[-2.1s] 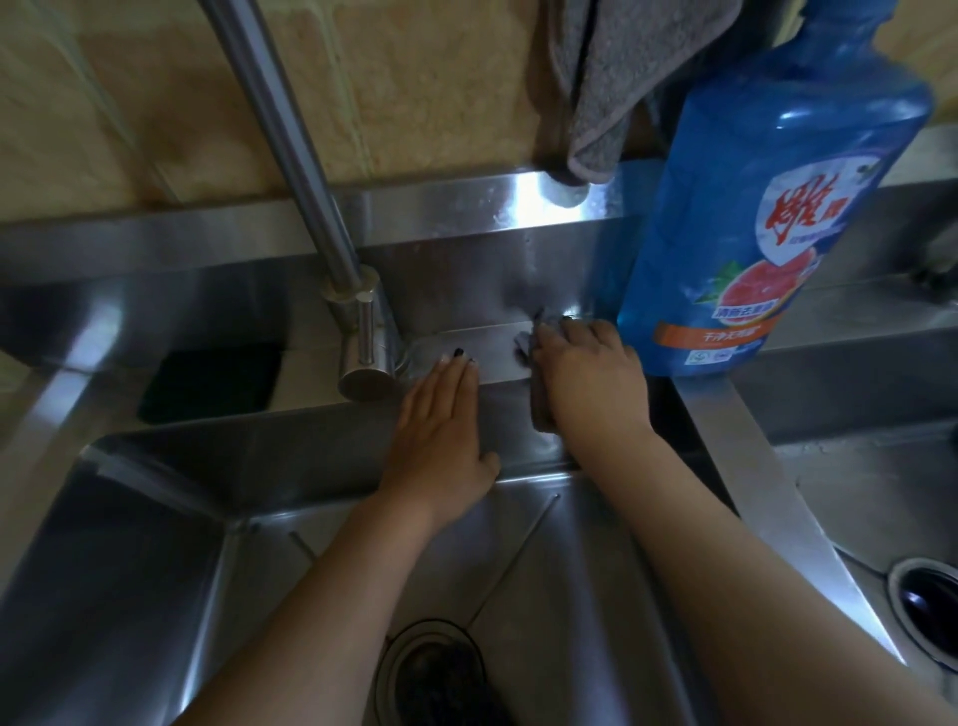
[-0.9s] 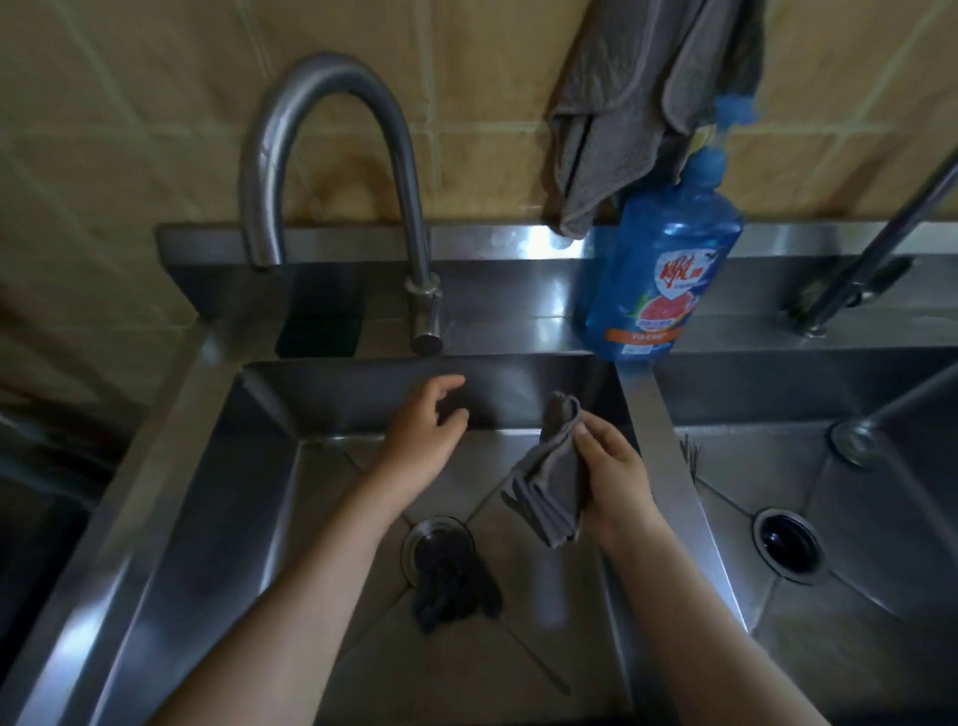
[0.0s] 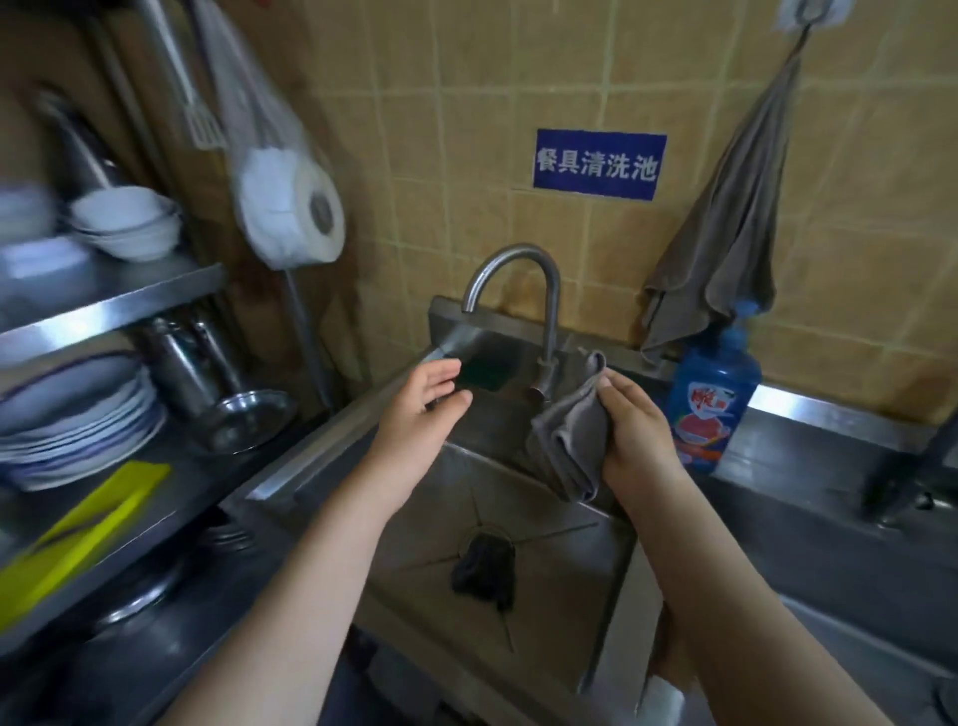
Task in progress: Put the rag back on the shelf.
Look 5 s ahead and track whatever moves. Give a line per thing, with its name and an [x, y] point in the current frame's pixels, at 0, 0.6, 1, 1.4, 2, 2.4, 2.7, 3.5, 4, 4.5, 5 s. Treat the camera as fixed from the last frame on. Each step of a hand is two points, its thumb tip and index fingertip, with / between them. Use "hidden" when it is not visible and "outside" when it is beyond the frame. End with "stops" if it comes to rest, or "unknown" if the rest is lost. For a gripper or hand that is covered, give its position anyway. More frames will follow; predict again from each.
gray rag: [570, 431] [254, 371] [54, 326] [52, 278] [111, 258] [86, 247] [50, 239] [56, 236] [89, 230] [157, 267] [158, 273]
left hand: [468, 388]/[464, 358] [95, 362]/[83, 325] outside outside [15, 257]/[8, 240] [40, 232]/[37, 219] [58, 212]/[59, 213] [74, 220]/[78, 213] [50, 203]/[51, 200] [102, 257]/[106, 262] [104, 269]/[101, 271]
right hand: [599, 381]/[586, 373] [299, 305]/[286, 296] [106, 260]/[80, 255] [83, 230]/[62, 223] [129, 226]/[116, 219] [118, 219]/[110, 215] [89, 218]/[81, 212] [93, 207]/[87, 212] [150, 200]/[139, 202] [189, 239]/[196, 240] [186, 247]/[193, 245]

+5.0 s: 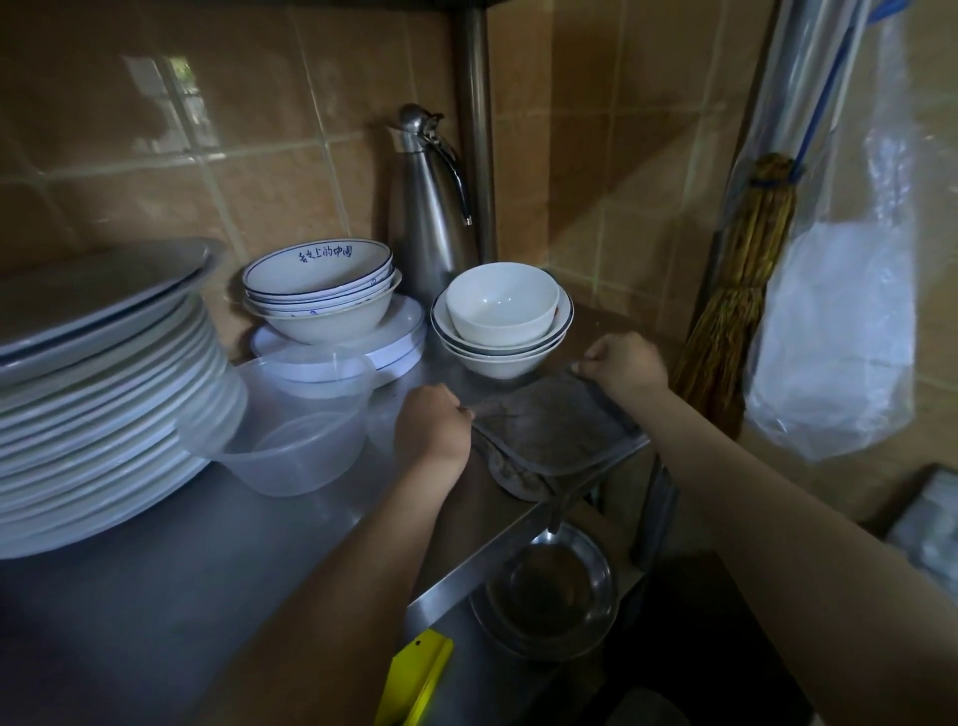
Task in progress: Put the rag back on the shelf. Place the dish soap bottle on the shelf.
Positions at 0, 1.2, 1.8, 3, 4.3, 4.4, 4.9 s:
gray rag: [554, 427] [586, 548] hidden hidden hidden hidden hidden
left hand: [465, 403]/[454, 401] [907, 541]/[884, 471] unknown
right hand: [571, 366]/[584, 365] outside unknown

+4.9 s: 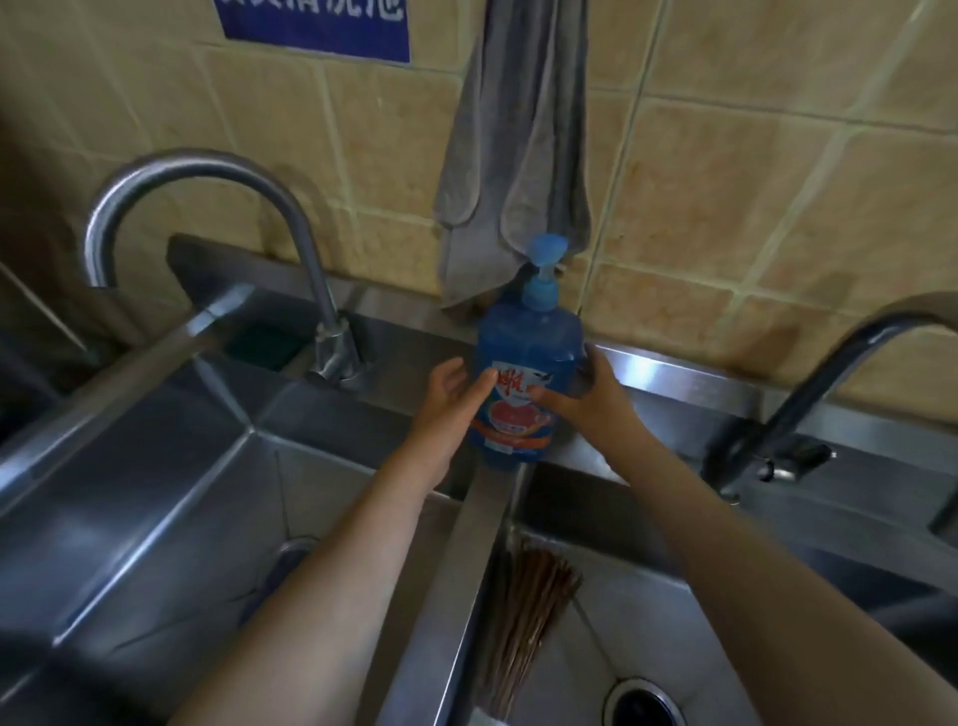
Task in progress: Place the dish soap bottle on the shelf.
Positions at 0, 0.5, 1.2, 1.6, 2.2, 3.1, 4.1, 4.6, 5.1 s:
blue dish soap pump bottle: [524, 382] [526, 380] [520, 434] [489, 536] hidden hidden hidden hidden outside
left hand: [493, 371]/[465, 358] [521, 375]/[509, 338] [526, 439]/[510, 383] [519, 582]/[488, 495] unknown
right hand: [534, 398]/[562, 345] [529, 396]/[555, 345] [523, 454]/[551, 391] [493, 576]/[511, 452] unknown

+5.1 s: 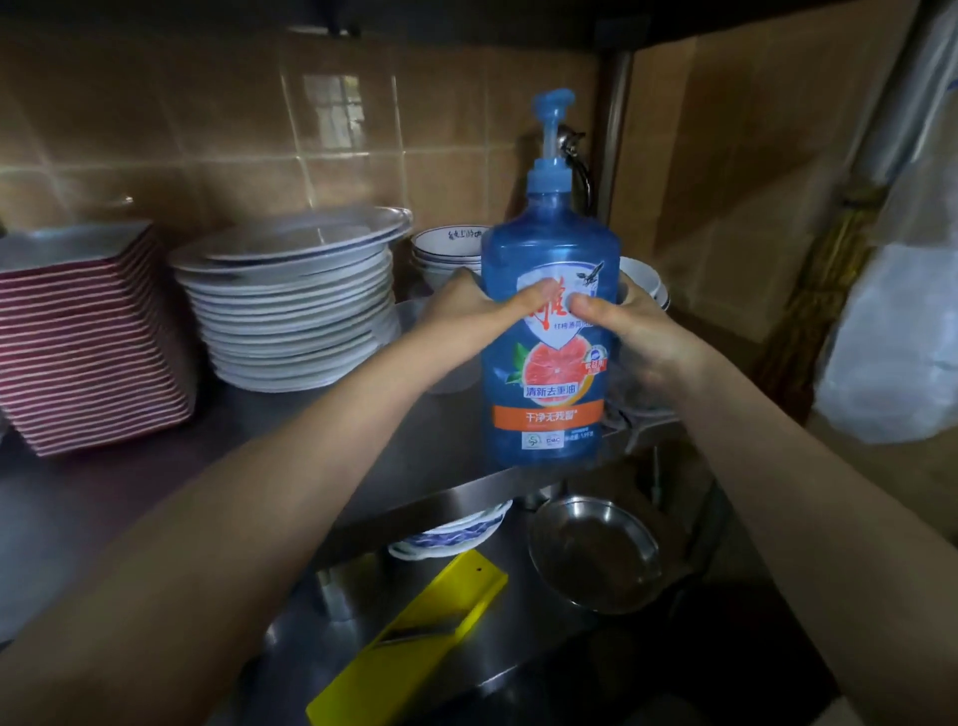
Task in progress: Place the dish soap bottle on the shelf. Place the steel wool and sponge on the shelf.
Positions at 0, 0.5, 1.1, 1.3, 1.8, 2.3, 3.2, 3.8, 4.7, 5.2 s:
blue dish soap pump bottle: [549, 338] [534, 324] [535, 329] [537, 328] [537, 328] [534, 330] [534, 320] [534, 320] hidden hidden
left hand: [551, 282]/[543, 281] [543, 283]/[524, 276] [542, 308]/[514, 285] [541, 310]/[492, 285] [545, 320]/[487, 295] [517, 323]/[479, 304] [694, 384]/[694, 348] outside outside outside
right hand: [562, 306]/[558, 282] [550, 298]/[537, 273] [559, 312]/[527, 284] [562, 312]/[533, 284] [568, 310]/[534, 286] [569, 309]/[562, 287] [871, 403]/[866, 354] outside unknown

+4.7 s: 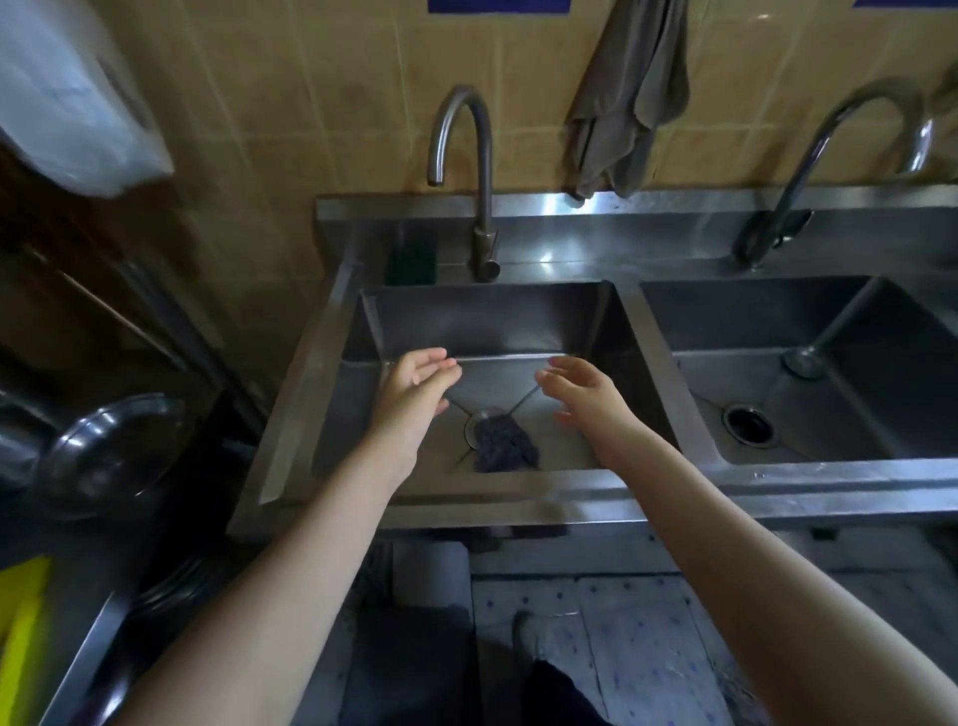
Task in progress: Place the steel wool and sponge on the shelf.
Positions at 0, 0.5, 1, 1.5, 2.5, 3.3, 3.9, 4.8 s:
steel wool scrubber: [504, 445] [504, 445] [499, 439] [498, 451] [484, 335] [436, 293] [453, 310] [442, 283]
green scouring sponge: [410, 266] [410, 266] [410, 266] [410, 266] [410, 266] [410, 266] [418, 270] [391, 265]
left hand: [457, 366]/[452, 353] [477, 381]/[473, 374] [468, 397]/[464, 390] [468, 395]/[464, 390] [407, 320]/[402, 316] [398, 263]/[390, 274] [418, 274]/[393, 266] [386, 262]/[375, 270]
right hand: [536, 372]/[542, 361] [524, 400]/[528, 401] [505, 430]/[526, 421] [502, 446]/[520, 443] [487, 328]/[495, 333] [445, 287]/[448, 293] [454, 299]/[463, 309] [448, 273]/[453, 282]

